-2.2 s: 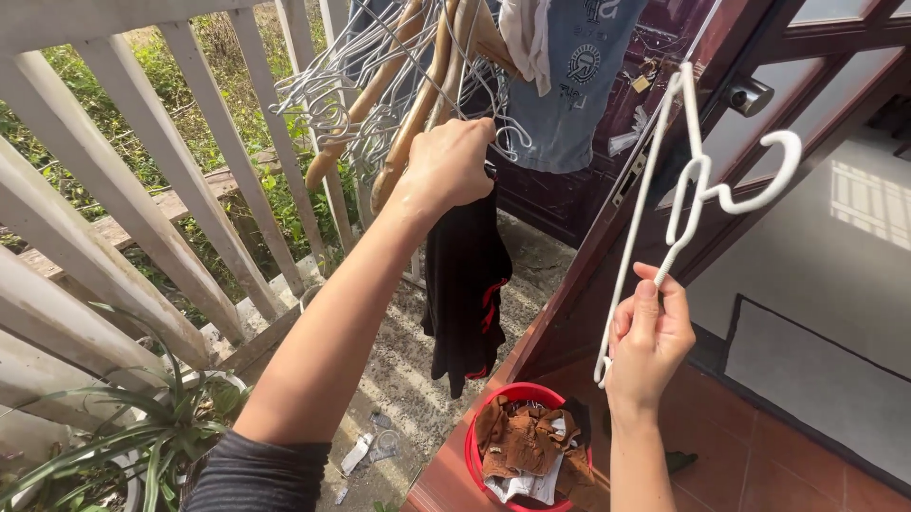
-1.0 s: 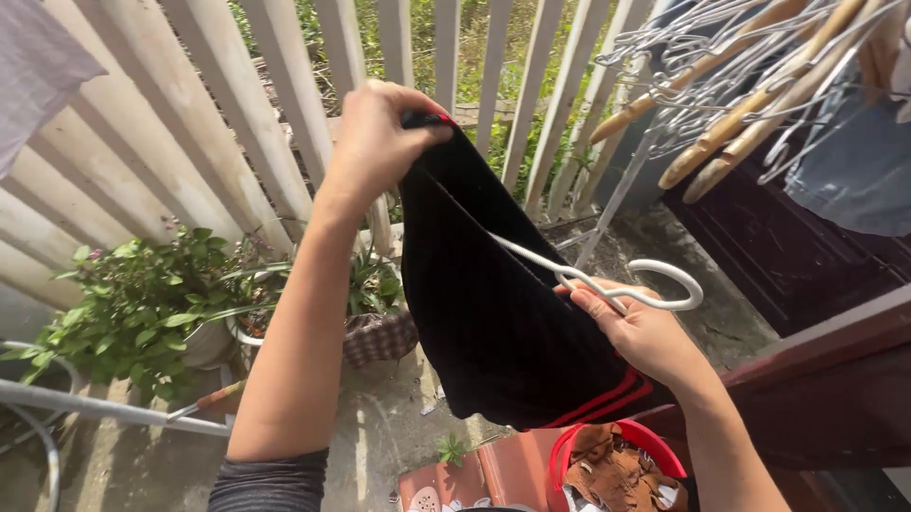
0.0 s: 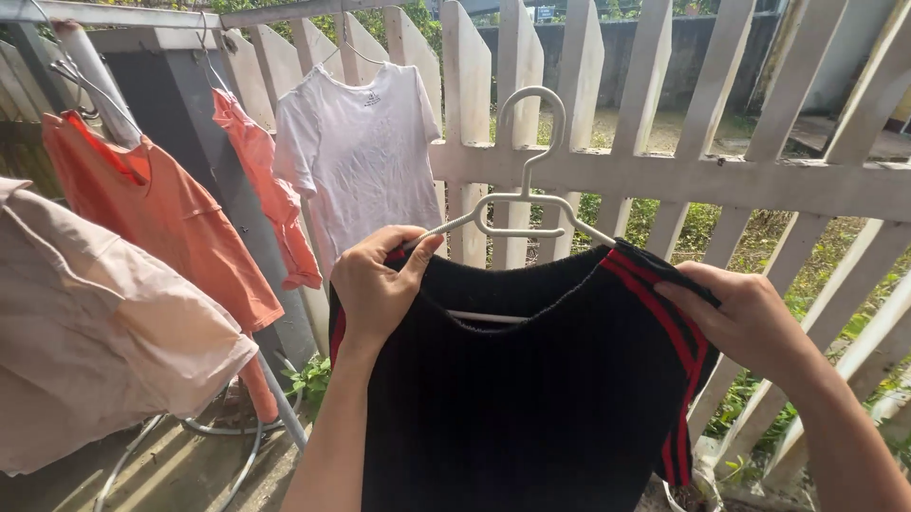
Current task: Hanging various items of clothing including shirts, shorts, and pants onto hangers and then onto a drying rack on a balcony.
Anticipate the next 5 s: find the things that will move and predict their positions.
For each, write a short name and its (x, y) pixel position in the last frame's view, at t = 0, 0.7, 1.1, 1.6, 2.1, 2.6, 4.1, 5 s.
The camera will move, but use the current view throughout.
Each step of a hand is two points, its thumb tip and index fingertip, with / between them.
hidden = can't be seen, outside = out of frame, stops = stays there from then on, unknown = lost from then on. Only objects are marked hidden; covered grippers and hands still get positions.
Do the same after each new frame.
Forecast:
black shirt with red stripes: (520, 391) (480, 143) (452, 140) (592, 286) stops
white plastic hanger: (524, 228) (458, 29) (443, 51) hidden hidden hidden hidden hidden
left hand: (436, 236)/(428, 242) (452, 228)/(429, 199) (482, 239)/(459, 203) (589, 322)/(579, 300) outside outside outside outside
right hand: (665, 290)/(662, 285) (523, 37)/(524, 31) (471, 69)/(483, 79) (567, 222)/(568, 213) outside outside unknown

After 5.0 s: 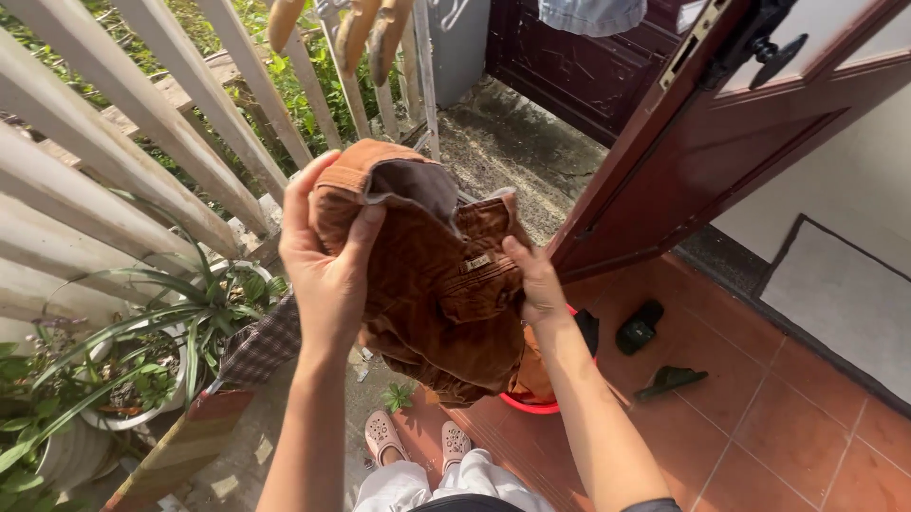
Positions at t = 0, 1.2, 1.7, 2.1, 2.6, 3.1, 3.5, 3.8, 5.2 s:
brown pants with back pockets: (427, 284) (306, 284) (135, 290) (212, 289) (228, 277) (192, 276) (151, 302) (82, 326) outside
silver wire hanger: hidden hidden outside outside (629, 157) (387, 228) (328, 236) (244, 210) outside
left hand: (375, 204)/(337, 168) (111, 251)/(148, 236) (18, 216)/(66, 250) (80, 208)/(112, 249) (136, 117)/(164, 119) (34, 66)/(103, 161) outside/(49, 157) outside outside
right hand: (513, 226)/(524, 228) (507, 28)/(488, 41) outside outside (678, 186)/(675, 134) (432, 200)/(412, 202) (371, 222)/(356, 226) (270, 171)/(256, 174) (320, 217)/(315, 214)

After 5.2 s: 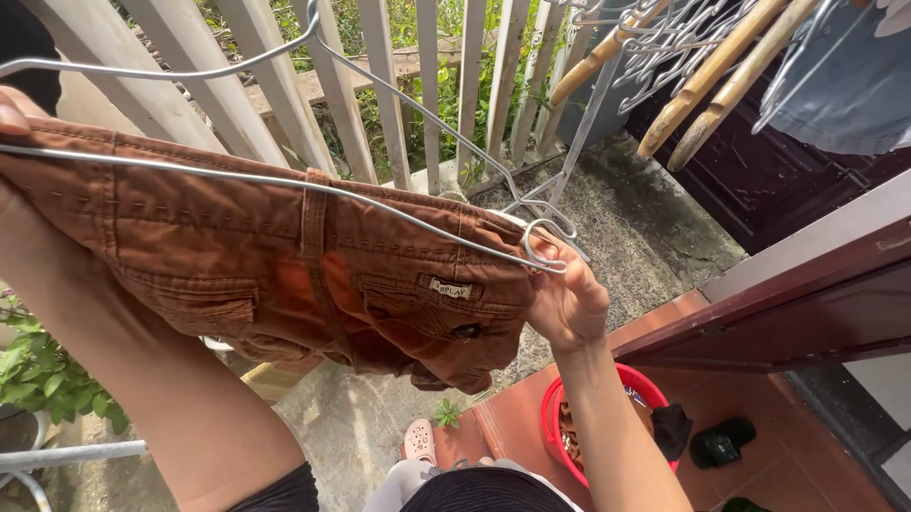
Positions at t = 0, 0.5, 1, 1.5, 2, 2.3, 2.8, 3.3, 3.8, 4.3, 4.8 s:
brown pants with back pockets: (313, 270) (344, 280) (305, 309) (245, 319) (219, 250) (226, 145) outside outside (204, 136) stops
silver wire hanger: (306, 114) (281, 92) (196, 158) outside outside outside outside outside hidden hidden hidden
left hand: outside/(23, 139) outside outside outside outside outside (61, 119)/(29, 89) (156, 137)/(142, 111) (366, 203)/(373, 194) (560, 320)/(566, 319) (581, 384)/(582, 387)
right hand: (571, 269)/(554, 260) (517, 212)/(535, 218) (446, 180)/(447, 143) (290, 180)/(303, 200) outside outside outside outside (373, 197)/(361, 196) (568, 403)/(561, 401) (595, 438)/(594, 432)

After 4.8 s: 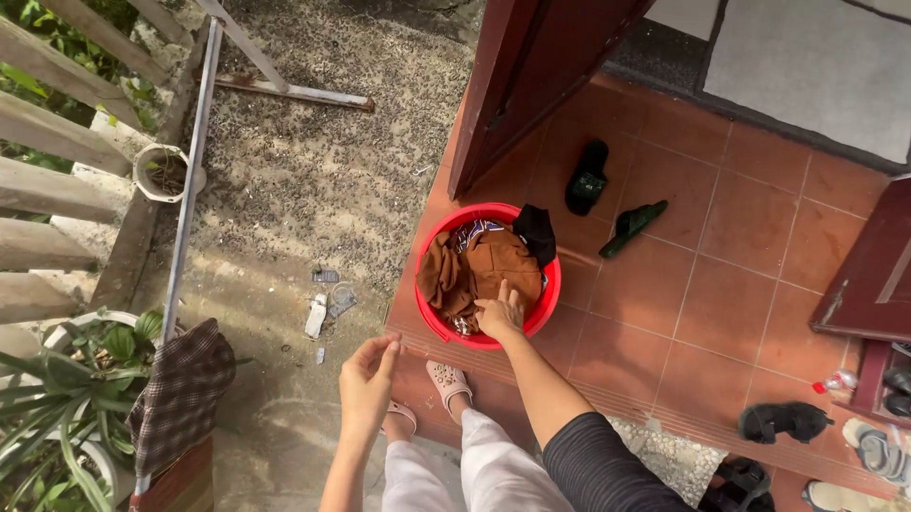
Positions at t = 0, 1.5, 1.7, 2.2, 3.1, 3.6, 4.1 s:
brown shirt with blue lettering: (491, 270) (474, 338) (432, 335) (327, 285) (316, 302) (183, 326) outside
left hand: (394, 345)/(401, 339) (539, 407)/(510, 328) outside/(452, 426) unknown
right hand: (478, 313)/(475, 303) outside (569, 497)/(540, 409) unknown

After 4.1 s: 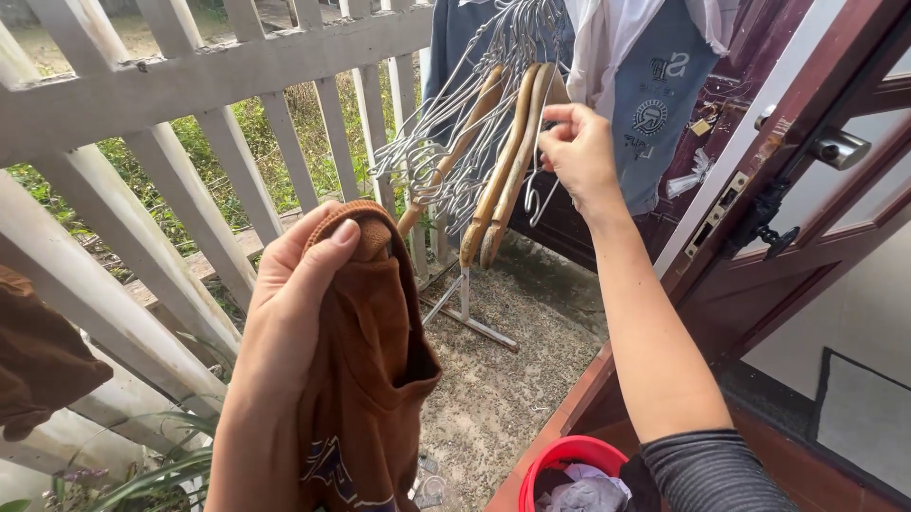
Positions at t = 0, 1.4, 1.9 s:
brown shirt with blue lettering: (363, 391) (352, 431) (330, 468)
silver wire hanger: (544, 156) (619, 347) (491, 341)
left hand: (349, 231)/(372, 218) (397, 269)/(369, 306) (333, 290)/(332, 306)
right hand: (546, 137)/(543, 114) (679, 350)/(649, 334) (534, 305)/(496, 328)

